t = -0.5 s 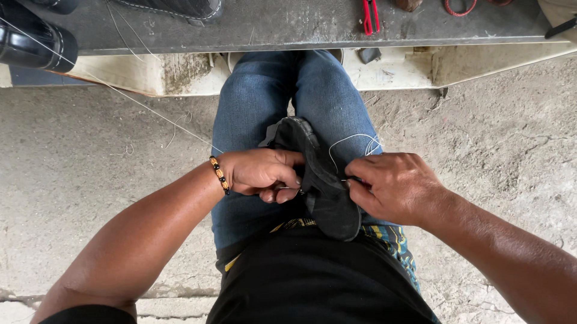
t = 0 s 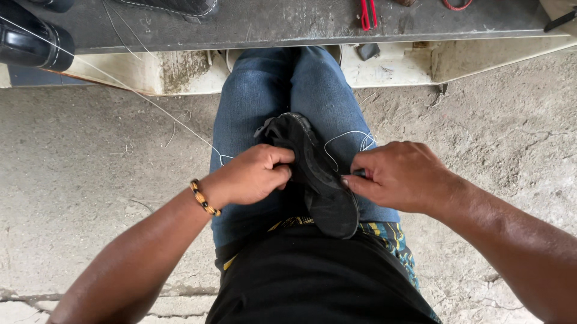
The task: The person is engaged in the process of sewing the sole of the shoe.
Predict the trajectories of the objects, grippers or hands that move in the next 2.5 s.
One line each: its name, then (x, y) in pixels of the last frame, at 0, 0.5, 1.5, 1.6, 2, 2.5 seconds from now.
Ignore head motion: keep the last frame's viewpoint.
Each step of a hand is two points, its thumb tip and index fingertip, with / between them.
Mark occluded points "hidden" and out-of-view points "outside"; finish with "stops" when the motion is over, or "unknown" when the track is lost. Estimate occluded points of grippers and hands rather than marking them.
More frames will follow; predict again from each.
stitching awl with red and black handle: (360, 174) (376, 176) (417, 164) (408, 155) (356, 187) (352, 170)
white sewing thread: (364, 141) (366, 151) (365, 157) (364, 158) (364, 150) (341, 158)
left hand: (286, 172)/(303, 171) (314, 173)/(302, 179) (303, 170)/(289, 161) (303, 170)/(286, 160) (181, 109)/(180, 99) (232, 140)/(231, 120)
right hand: (347, 176)/(357, 178) (348, 181)/(382, 179) (413, 152)/(402, 165) (394, 164)/(390, 167) (331, 200)/(349, 180) (351, 173)/(345, 164)

